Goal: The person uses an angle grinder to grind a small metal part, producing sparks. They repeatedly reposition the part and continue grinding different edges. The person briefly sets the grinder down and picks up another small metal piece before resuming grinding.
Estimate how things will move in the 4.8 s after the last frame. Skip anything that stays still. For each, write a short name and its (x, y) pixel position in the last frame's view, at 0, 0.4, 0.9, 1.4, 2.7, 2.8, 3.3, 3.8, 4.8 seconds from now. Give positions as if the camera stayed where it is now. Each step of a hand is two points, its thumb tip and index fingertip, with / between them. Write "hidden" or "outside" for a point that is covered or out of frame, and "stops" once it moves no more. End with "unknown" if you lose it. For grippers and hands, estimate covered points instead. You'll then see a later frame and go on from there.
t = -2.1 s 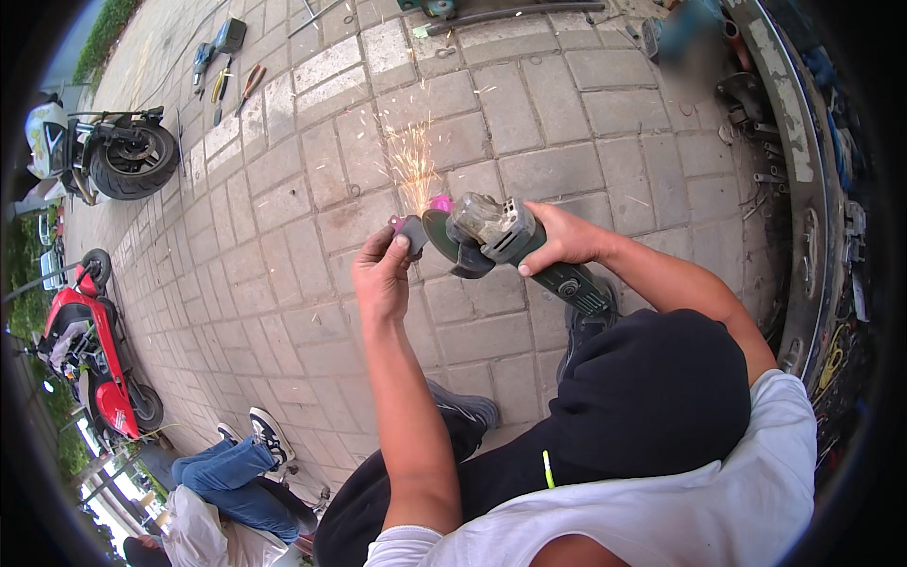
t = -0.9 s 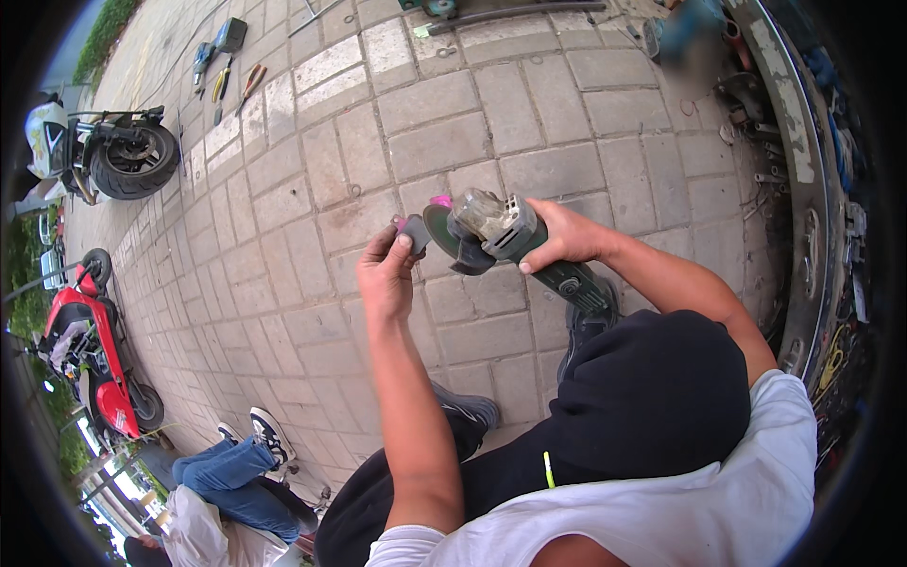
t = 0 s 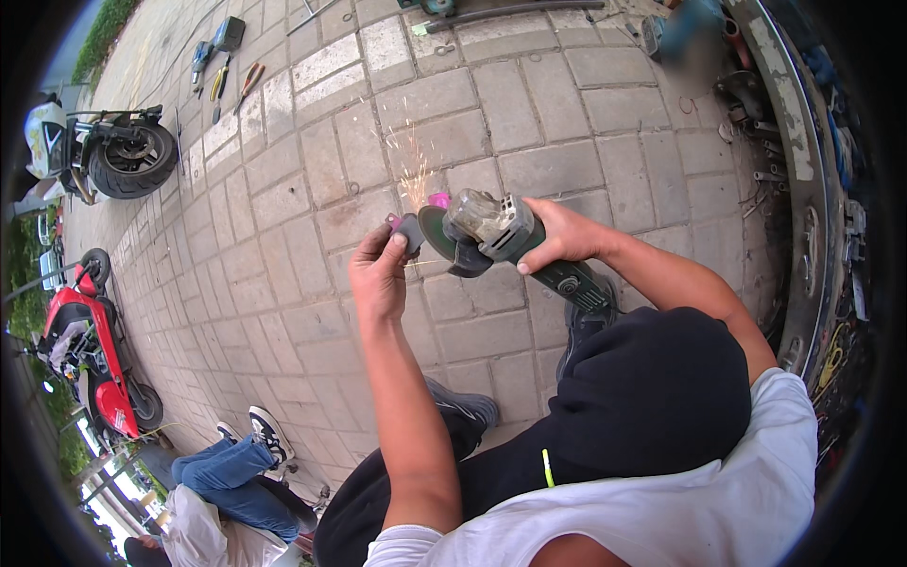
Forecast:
green angle grinder: (512, 234) (512, 234) (511, 233) (511, 232) (512, 231) (512, 232) (524, 236) stops
gray brake pad with pink backing: (408, 231) (410, 231) (411, 233) (417, 235) (412, 233) (412, 233) (410, 224) (418, 223) (426, 221)
left hand: (398, 236)/(393, 220) (399, 236)/(395, 220) (401, 237)/(395, 220) (403, 238)/(399, 220) (401, 238)/(396, 220) (402, 238)/(397, 220) (398, 228)/(395, 215) (403, 226)/(399, 214) (415, 225)/(411, 214)
right hand: (523, 270)/(500, 224) (522, 268)/(501, 224) (522, 268)/(500, 224) (522, 268)/(500, 223) (523, 267)/(499, 224) (523, 267)/(499, 224) (531, 260)/(503, 225) (533, 263)/(502, 239) (538, 256)/(508, 244)

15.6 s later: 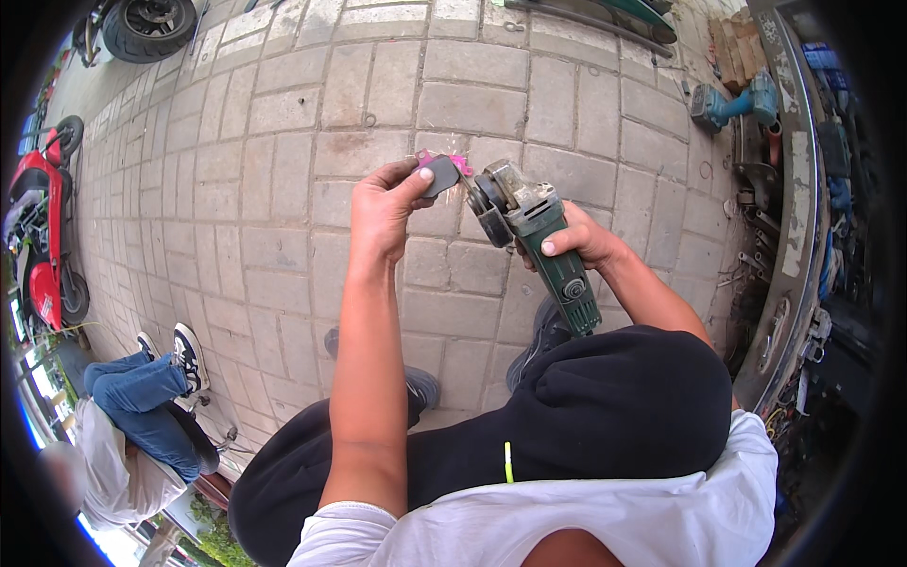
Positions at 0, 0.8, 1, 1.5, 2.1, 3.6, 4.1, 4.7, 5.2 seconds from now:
gray brake pad with pink backing: (439, 173) (441, 174) (441, 174) (439, 172) (436, 172) (440, 172) (440, 172) (429, 167) (421, 177)
right hand: (547, 247)/(513, 223) (546, 244)/(512, 222) (546, 245)/(512, 222) (546, 248)/(513, 224) (547, 251)/(514, 225) (544, 247)/(512, 225) (543, 244)/(511, 222) (547, 245)/(524, 208) (542, 266)/(541, 197)

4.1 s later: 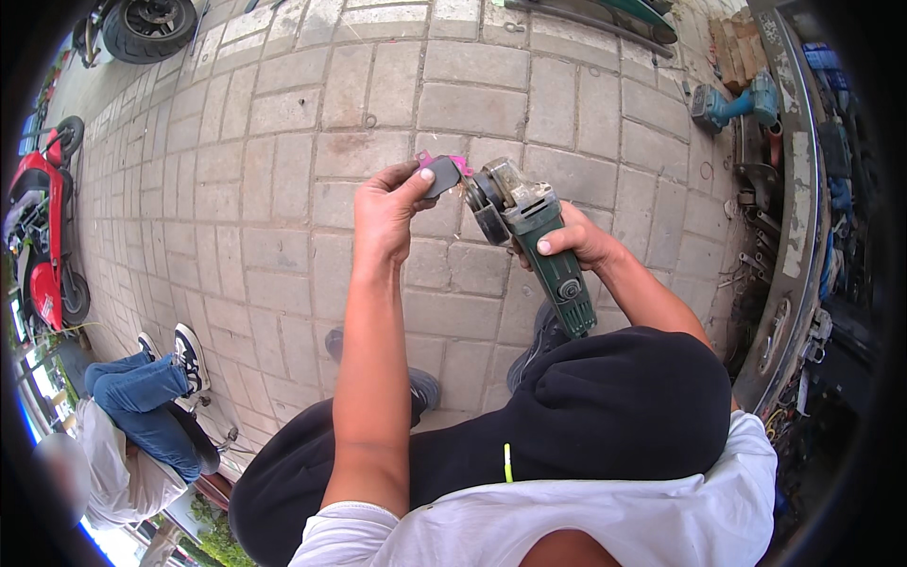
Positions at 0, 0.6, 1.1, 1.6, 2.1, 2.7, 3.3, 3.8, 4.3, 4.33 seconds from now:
gray brake pad with pink backing: (441, 173) (429, 168) (421, 178) (425, 184) (421, 186) (421, 185) (423, 187) (422, 188) (416, 179) (417, 179)
left hand: (428, 170)/(423, 161) (413, 166)/(415, 154) (406, 180)/(407, 163) (412, 187)/(412, 167) (409, 189)/(409, 169) (409, 190)/(409, 170) (411, 193)/(413, 173) (412, 194)/(414, 174) (401, 183)/(403, 164) (400, 181)/(403, 162)
right hand: (543, 245)/(511, 223) (547, 246)/(524, 209) (542, 267)/(541, 198) (540, 281)/(552, 203) (539, 284)/(545, 215) (537, 283)/(542, 216) (538, 282)/(541, 211) (536, 280)/(540, 210) (545, 267)/(557, 194) (547, 267)/(558, 194)

